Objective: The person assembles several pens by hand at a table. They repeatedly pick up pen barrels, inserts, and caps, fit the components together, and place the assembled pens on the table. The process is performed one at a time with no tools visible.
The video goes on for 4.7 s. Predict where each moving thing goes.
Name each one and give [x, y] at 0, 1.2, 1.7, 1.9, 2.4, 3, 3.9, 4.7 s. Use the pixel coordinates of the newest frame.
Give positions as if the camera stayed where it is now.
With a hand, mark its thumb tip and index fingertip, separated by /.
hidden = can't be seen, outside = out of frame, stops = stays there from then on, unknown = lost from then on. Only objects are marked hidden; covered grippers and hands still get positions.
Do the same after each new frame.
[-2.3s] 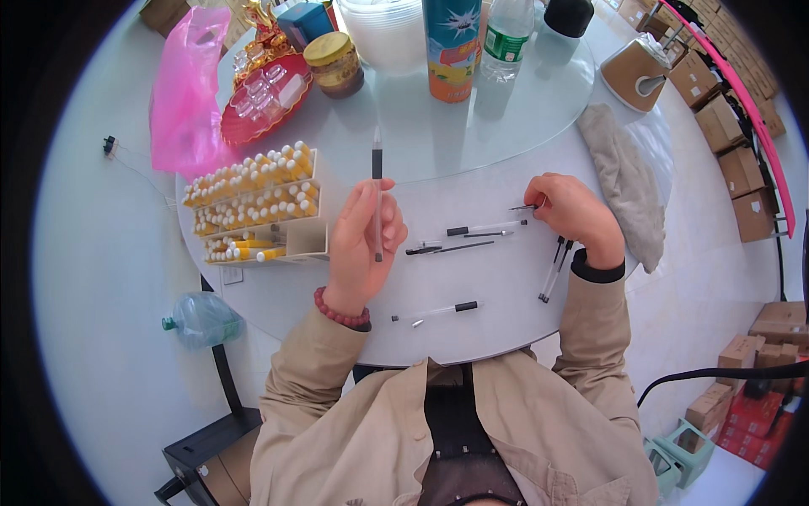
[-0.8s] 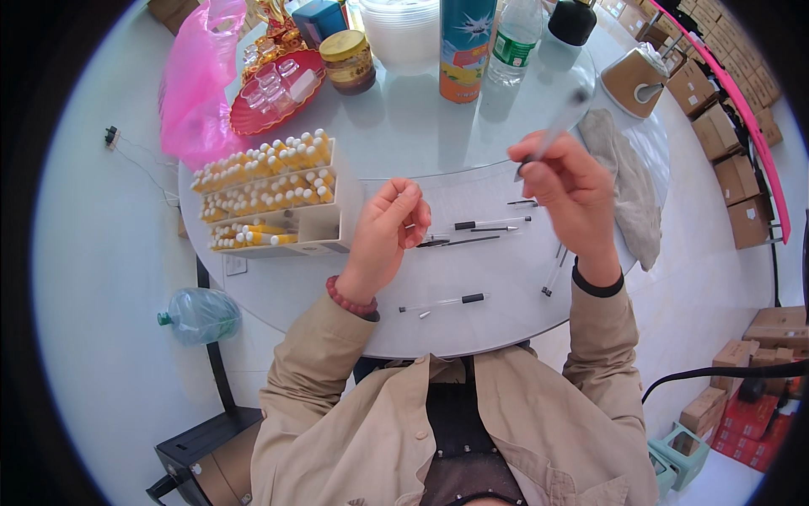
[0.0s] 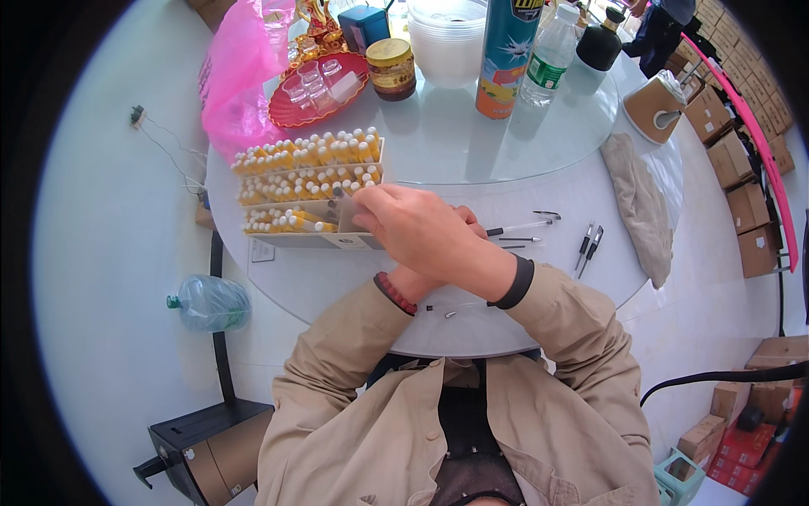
uncapped pen with black grip: [344, 202] [318, 212] stops
clear pen cap body: hidden [460, 241] [450, 203] [453, 204] [456, 204] [445, 194] [464, 207] [477, 215]
black pen cap clip: [458, 244] [458, 244] [458, 244] [458, 244] [458, 244] [464, 222] [474, 188] [485, 209]
black ink refill: [512, 247] [512, 247] [494, 250] [497, 248] [509, 232] [502, 243] [495, 256] [495, 256]
left hand: [479, 251]/[486, 237] [453, 249]/[459, 231] [443, 198]/[454, 193] [445, 198]/[456, 190] [456, 211]/[459, 194] [436, 191]/[445, 184] [452, 207]/[457, 188] [468, 221]/[473, 200]
right hand: [362, 219]/[362, 202] [533, 232]/[528, 227] [516, 255]/[518, 254] [520, 254]/[520, 252] [529, 247]/[526, 240] [451, 263]/[453, 254] [488, 217]/[479, 203] [483, 228]/[489, 211]

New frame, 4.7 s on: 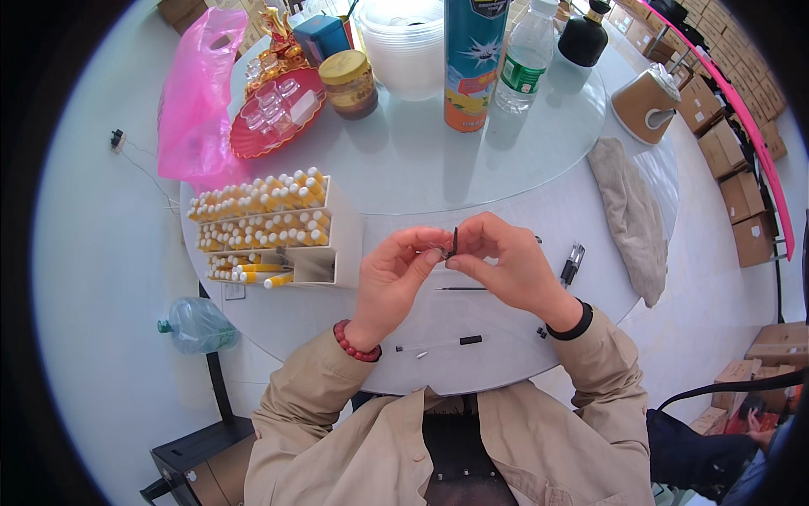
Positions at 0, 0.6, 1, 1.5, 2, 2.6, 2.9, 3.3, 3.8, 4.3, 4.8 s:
clear pen cap body: [442, 252] [436, 242] [435, 243] [439, 246] [443, 248] [414, 251] [429, 249] hidden hidden hidden [416, 254]
black pen cap clip: [454, 242] [445, 236] [438, 238] [439, 237] [445, 243] [416, 252] [430, 245] hidden hidden hidden [418, 255]
black ink refill: [494, 267] [494, 267] [494, 267] [494, 267] [494, 267] [494, 267] [494, 267] [494, 267] [494, 267] [491, 263] [489, 218]
left hand: [434, 256]/[439, 234] [427, 245]/[433, 221] [425, 245]/[431, 225] [430, 249]/[437, 233] [433, 253]/[440, 233] [409, 260]/[414, 238] [424, 255]/[430, 238] [433, 265]/[435, 258] [428, 274]/[428, 269] [424, 267]/[428, 261] [414, 241]/[418, 235]
right hand: [452, 263]/[458, 243] [449, 264]/[459, 246] [447, 265]/[454, 250] [445, 267]/[454, 251] [476, 243]/[480, 236] [545, 229]/[538, 226] [541, 243]/[532, 236] [537, 237]/[530, 230] [527, 228]/[525, 225] [514, 270]/[511, 259] [520, 265]/[520, 252]

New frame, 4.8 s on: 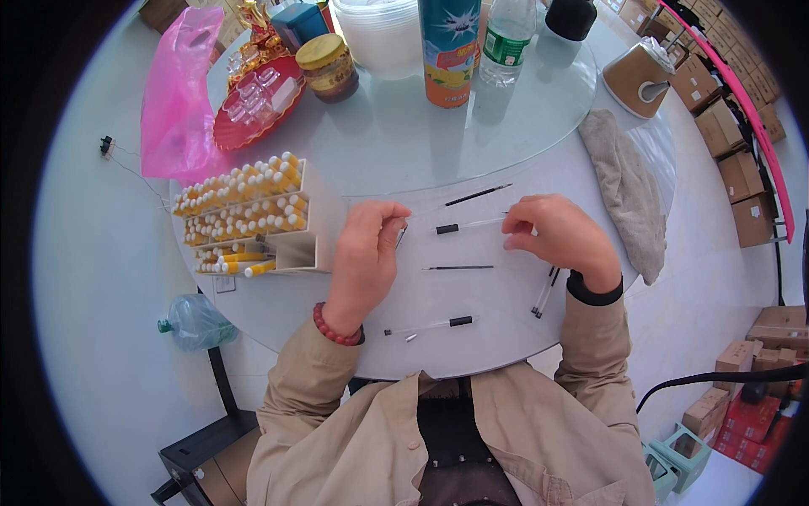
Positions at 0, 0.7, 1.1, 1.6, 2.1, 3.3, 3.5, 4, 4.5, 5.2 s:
clear pen barrel with black grip: [471, 224] [482, 222] [409, 212] [389, 212] [389, 212] [388, 212] [388, 213] [393, 215] [390, 213] [396, 221]
black ink refill: [477, 195] [532, 170] [509, 176] [525, 200] [519, 201] [516, 202] [513, 202] [445, 212] [437, 213] [451, 221]
silver pen tip cone: [514, 242] [514, 242] [514, 242] [514, 242] [514, 242] [514, 242] [514, 242] [514, 242] [497, 231] [474, 218]
left hand: [398, 221]/[402, 215] [448, 247]/[457, 226] [417, 230]/[422, 215] [398, 216]/[402, 204] [397, 213]/[402, 205] [390, 206]/[399, 215] [389, 206]/[403, 214] [396, 209]/[413, 216] [393, 209]/[407, 212] [414, 220]/[416, 214]
right hand: [511, 242]/[511, 228] [542, 172]/[539, 163] [529, 188]/[534, 175] [540, 207]/[543, 198] [536, 209]/[540, 203] [537, 210]/[539, 205] [533, 210]/[536, 205] [497, 215]/[501, 183] [518, 244]/[521, 234] [477, 227]/[484, 216]

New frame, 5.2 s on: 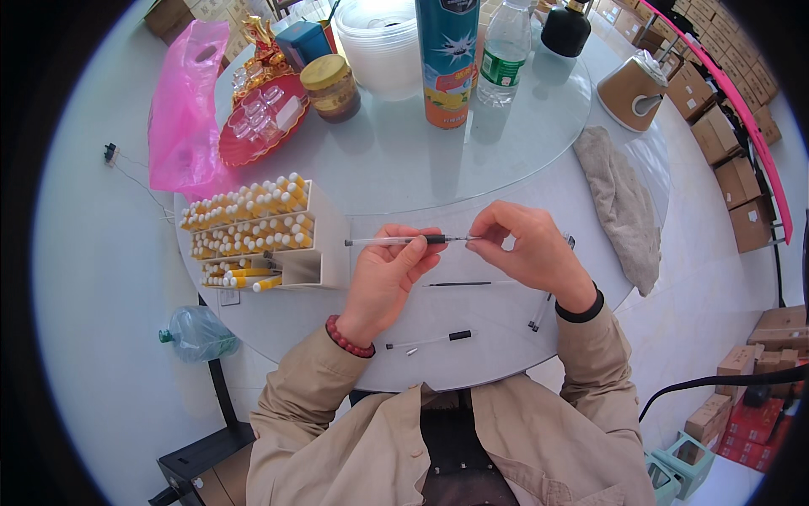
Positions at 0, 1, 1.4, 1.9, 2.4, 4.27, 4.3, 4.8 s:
clear pen barrel with black grip: [398, 240] [400, 244] [401, 243] [402, 243] [400, 243] [411, 247] [411, 247] [379, 233]
silver pen tip cone: [471, 238] [455, 236] [457, 238] [453, 241] [452, 243] [466, 247] [466, 247] [441, 228]
left hand: [415, 238]/[417, 233] [415, 239]/[417, 234] [416, 239]/[418, 236] [416, 241]/[418, 236] [416, 242]/[418, 237] [424, 253]/[421, 243] [424, 253]/[421, 244] [385, 233]/[388, 222]
right hand: [475, 245]/[481, 234] [463, 242]/[467, 231] [454, 248]/[463, 241] [454, 252]/[464, 241] [455, 253]/[467, 249] [472, 253]/[472, 248] [472, 254]/[473, 249] [506, 198]/[500, 185]

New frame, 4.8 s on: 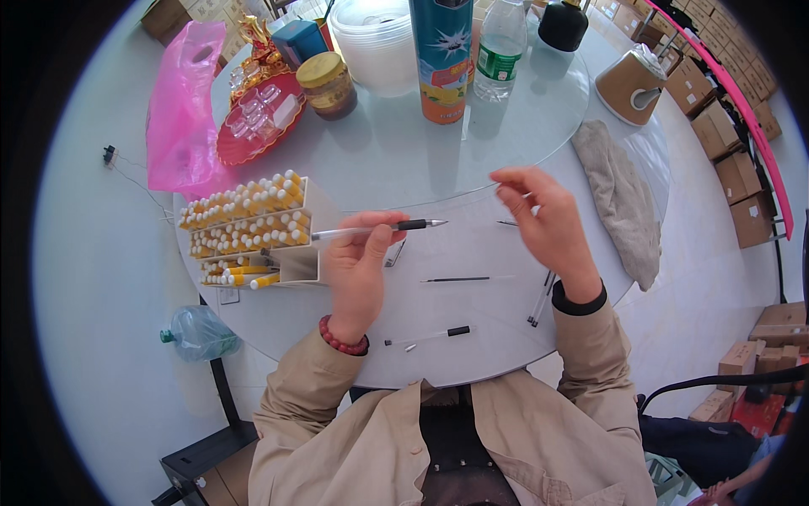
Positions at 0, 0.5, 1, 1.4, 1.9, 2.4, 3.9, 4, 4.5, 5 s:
clear pen cap body: [393, 253] hidden hidden hidden hidden hidden [404, 249] [413, 251] [415, 257] hidden
black pen cap clip: [397, 254] hidden hidden hidden hidden hidden [406, 250] [414, 254] [414, 257] hidden
clear pen cap with black clip: [508, 223] [511, 225] [468, 240] [466, 235] [472, 238] [475, 242] [511, 227] stops
clear pen barrel with black grip: [375, 229] [381, 224] [389, 227] [389, 229] [406, 240] [412, 242] [459, 230] stops
black ink refill: [459, 278] [459, 278] [459, 278] [459, 278] [459, 278] [459, 278] [461, 275] [474, 248] [501, 202] [499, 200]
clear pen barrel with black grip: [429, 335] [429, 335] [429, 335] [429, 335] [429, 335] [429, 335] [429, 335] [429, 335] [429, 335] [441, 309]
silver pen tip cone: [437, 223] [440, 226] [450, 230] [451, 232] hidden hidden hidden hidden hidden hidden
left hand: [382, 228]/[385, 218] [377, 219]/[388, 208] [390, 224]/[397, 215] [391, 226]/[399, 219] [412, 242]/[414, 231] [419, 244]/[417, 235] [394, 227]/[408, 218] [404, 234]/[415, 224] [439, 272]/[439, 262] [450, 318]/[438, 303]
right hand: [503, 193]/[497, 180] [516, 228]/[517, 217] [479, 250]/[476, 233] [481, 245]/[481, 230] [472, 249]/[471, 235] [475, 247]/[475, 238] [487, 283]/[477, 278] [478, 269]/[478, 266] [495, 217]/[489, 206] [491, 216]/[486, 207]

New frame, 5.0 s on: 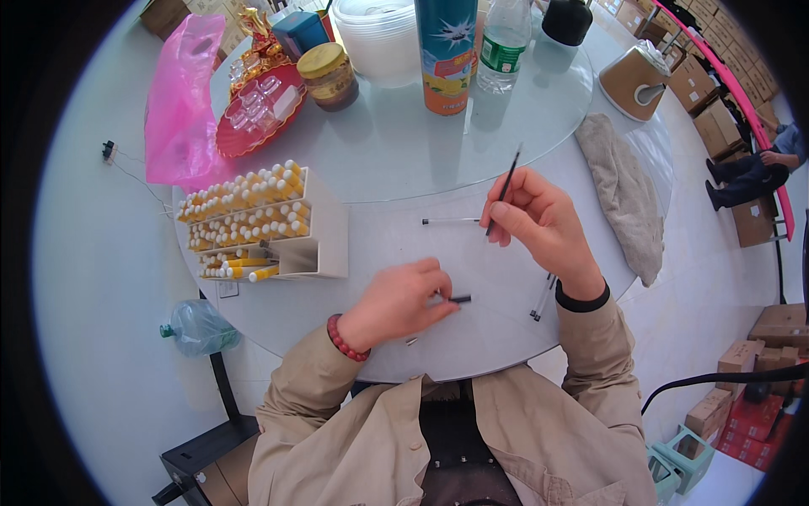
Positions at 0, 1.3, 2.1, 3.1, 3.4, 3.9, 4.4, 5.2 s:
black ink refill: [503, 192] [518, 178] [435, 211] [418, 195] [435, 210] [448, 227] hidden hidden
clear pen barrel with black grip: [442, 302] [425, 256] [424, 251] [406, 250] [416, 260] [422, 273] stops
silver pen tip cone: [411, 340] [411, 340] [411, 340] [459, 231] [476, 191] [460, 209] [457, 230] [457, 235]
left hand: [452, 311]/[440, 296] [436, 254]/[434, 244] [419, 239]/[427, 236] [399, 217]/[423, 205] [414, 228]/[442, 227] [422, 243]/[451, 249] [429, 247]/[454, 258] [438, 261]/[441, 252]
right hand: [494, 208]/[490, 199] [506, 187]/[506, 180] [469, 231]/[460, 207] [427, 336]/[424, 333] [484, 193]/[470, 185] [467, 208]/[459, 202] [464, 230]/[457, 224] [462, 231]/[462, 232]

